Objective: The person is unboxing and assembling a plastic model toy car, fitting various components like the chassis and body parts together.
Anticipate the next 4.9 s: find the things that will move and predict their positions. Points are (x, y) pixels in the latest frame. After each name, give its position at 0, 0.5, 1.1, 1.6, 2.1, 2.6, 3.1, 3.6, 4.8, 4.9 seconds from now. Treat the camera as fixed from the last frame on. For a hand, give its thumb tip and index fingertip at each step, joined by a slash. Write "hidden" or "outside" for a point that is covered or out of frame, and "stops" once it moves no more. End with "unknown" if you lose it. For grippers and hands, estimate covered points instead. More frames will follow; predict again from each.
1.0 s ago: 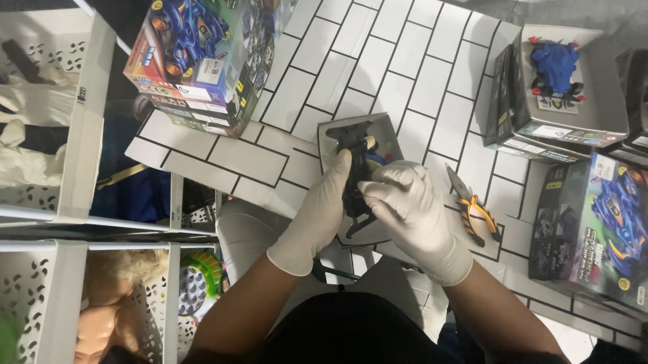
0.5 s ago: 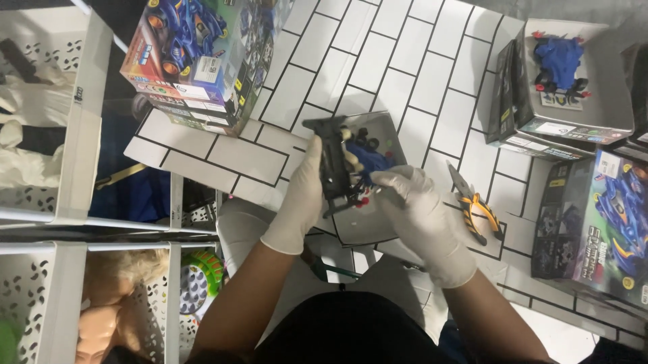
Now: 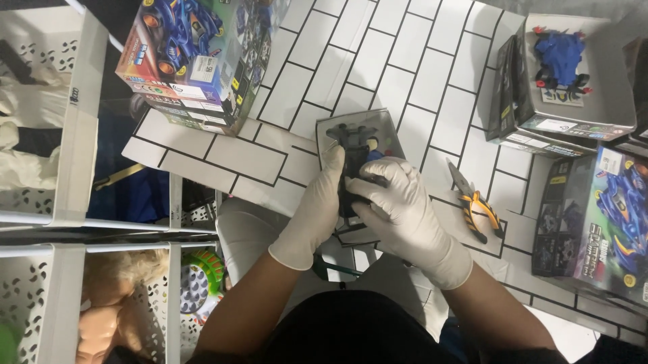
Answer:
black toy car chassis: (352, 172) (351, 172) (357, 174) (384, 164) (384, 164) (384, 164) (384, 164) (384, 164) hidden hidden
grey cardboard box tray with car parts: (360, 176) (360, 176) (360, 176) (360, 176) (372, 174) (407, 164) (314, 163) (315, 163) (293, 181) (293, 181)
box lid printed with blue race car: hidden hidden hidden hidden hidden hidden (397, 164) (397, 172) (340, 140) (334, 140)
left hand: (345, 143)/(356, 159) (343, 137)/(343, 151) (360, 141)/(357, 140) (360, 162)/(355, 139) (330, 169)/(326, 163) (366, 152)/(366, 148) (278, 151)/(277, 143) (330, 161)/(314, 126) (312, 148)/(296, 130) (289, 161)/(275, 136)
right hand: (353, 200)/(346, 186) (355, 195)/(353, 197) (377, 205)/(376, 198) (410, 185)/(414, 171) (408, 178)/(410, 172) (450, 168)/(454, 165) (346, 164)/(352, 154) (428, 177)/(439, 164) (374, 155)/(365, 144) (371, 147)/(368, 142)

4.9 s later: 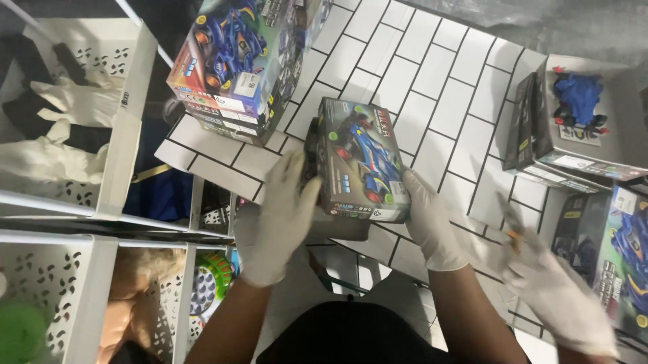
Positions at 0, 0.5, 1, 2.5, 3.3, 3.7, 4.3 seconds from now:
grey cardboard box tray with car parts: (329, 202) (358, 228) (363, 229) hidden hidden hidden hidden
box lid printed with blue race car: (363, 160) (361, 169) (368, 170) (377, 176) (226, 35) (216, 44) (216, 44)
left hand: (323, 176)/(309, 151) (326, 224)/(324, 207) (335, 222)/(325, 232) (363, 238)/(353, 204) (159, 62)/(157, 47) (416, 197)/(404, 162) (609, 279)/(581, 265)
right hand: (398, 169)/(394, 163) (383, 181)/(381, 168) (389, 187)/(395, 176) (393, 244)/(408, 213) (250, 101)/(257, 57) (484, 179)/(492, 181) (642, 286)/outside

